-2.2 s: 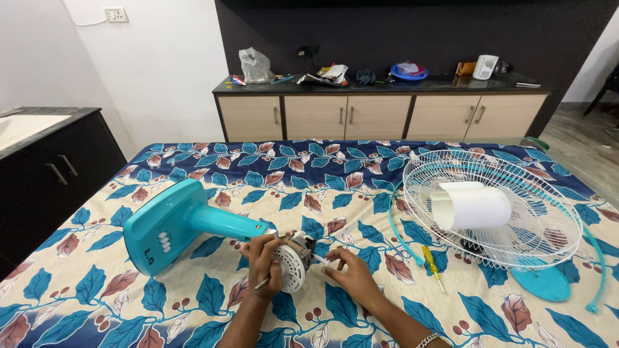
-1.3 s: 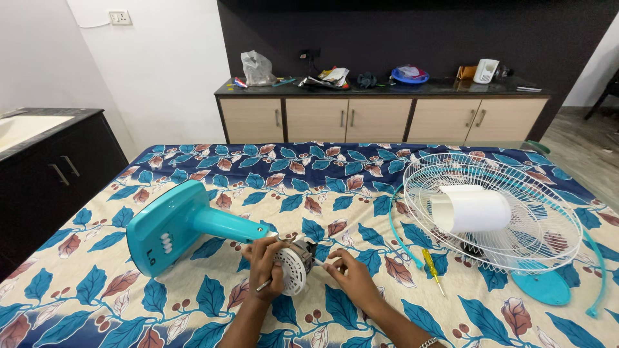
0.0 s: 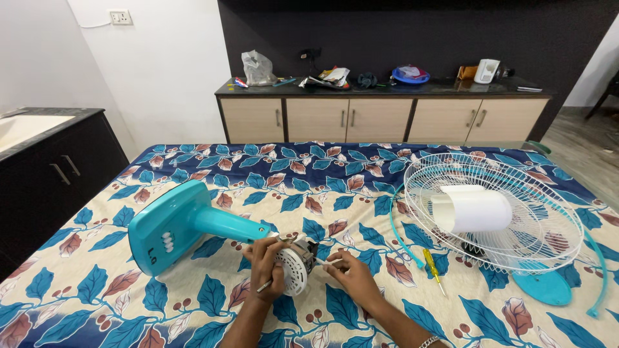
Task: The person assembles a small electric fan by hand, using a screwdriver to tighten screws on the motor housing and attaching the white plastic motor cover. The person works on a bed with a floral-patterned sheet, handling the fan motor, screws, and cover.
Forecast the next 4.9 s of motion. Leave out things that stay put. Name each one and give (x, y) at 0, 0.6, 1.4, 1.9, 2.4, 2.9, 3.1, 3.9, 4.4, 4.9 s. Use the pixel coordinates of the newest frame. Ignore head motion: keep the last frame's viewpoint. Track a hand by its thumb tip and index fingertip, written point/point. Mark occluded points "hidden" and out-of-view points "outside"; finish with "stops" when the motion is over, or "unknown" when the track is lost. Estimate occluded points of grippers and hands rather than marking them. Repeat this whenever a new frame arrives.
white plastic motor cover: (473, 210) (473, 210) (473, 210) (473, 210) (469, 208) (471, 206) (483, 197) (367, 246) (367, 250) (361, 249)
left hand: (280, 268)/(285, 246) (280, 266)/(284, 245) (281, 267)/(285, 246) (283, 267)/(286, 245) (294, 269)/(297, 244) (303, 279)/(299, 246) (303, 291)/(300, 245) (278, 256)/(288, 280) (287, 255)/(266, 239) (285, 248)/(276, 232)
right hand: (326, 269)/(329, 261) (326, 264)/(330, 260) (324, 273)/(332, 263) (327, 277)/(337, 253) (440, 207)/(474, 189) (478, 209)/(480, 186) (505, 200)/(503, 177) (385, 254)/(364, 233) (372, 243)/(376, 217) (379, 260)/(375, 225)

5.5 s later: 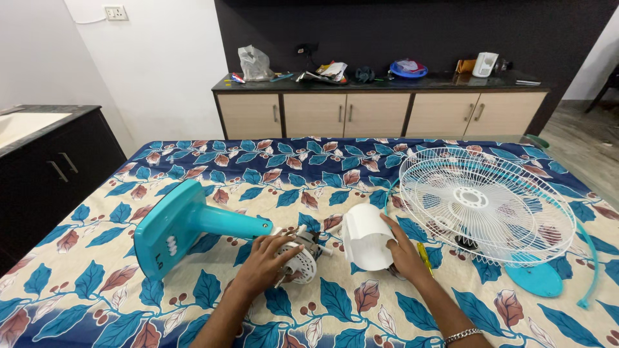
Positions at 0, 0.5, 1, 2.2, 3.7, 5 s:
white plastic motor cover: (368, 237) (360, 240) (364, 238) (363, 237) (342, 242) (348, 231)
left hand: (297, 277)/(302, 248) (294, 268)/(292, 237) (282, 263)/(275, 238) (290, 266)/(284, 241) (296, 255)/(288, 231) (292, 267)/(278, 245)
right hand: (389, 244)/(382, 216) (376, 262)/(368, 222) (336, 245)/(325, 267) (370, 263)/(385, 218) (358, 244)/(363, 227) (365, 213)/(377, 214)

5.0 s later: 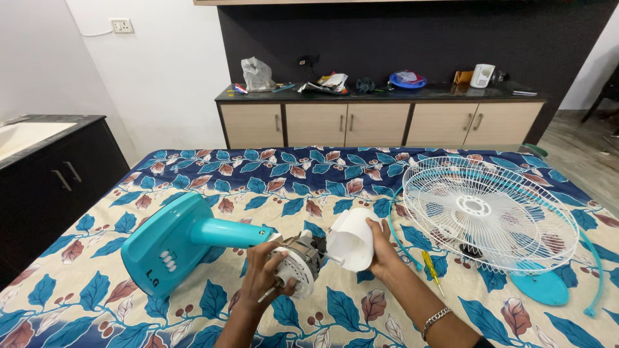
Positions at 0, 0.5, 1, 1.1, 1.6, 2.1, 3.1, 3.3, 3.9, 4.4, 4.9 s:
teal fan stand with motor: (212, 232) (221, 235) (215, 237) (216, 237) (221, 237) (220, 238) (220, 224) (220, 222) (224, 220) (227, 214) (224, 210)
white plastic motor cover: (352, 239) (338, 244) (330, 250) (326, 251) (322, 253) (318, 258) (312, 265) (311, 265) (305, 274) (306, 269) (303, 255)
left hand: (297, 275)/(283, 253) (314, 283)/(308, 259) (314, 279)/(305, 258) (314, 280)/(307, 259) (316, 290)/(298, 259) (237, 260)/(242, 261) (258, 231)/(282, 239) (260, 231)/(284, 240) (261, 233)/(274, 242) (262, 229)/(278, 243) (252, 220)/(265, 231)
right hand: (369, 221)/(381, 222) (349, 226)/(366, 227) (346, 231)/(352, 240) (347, 229)/(347, 237) (341, 231)/(344, 231) (338, 237)/(343, 233) (341, 243)/(328, 239) (342, 245)/(332, 236) (332, 257)/(323, 240) (335, 250)/(325, 233) (327, 246)/(317, 221)

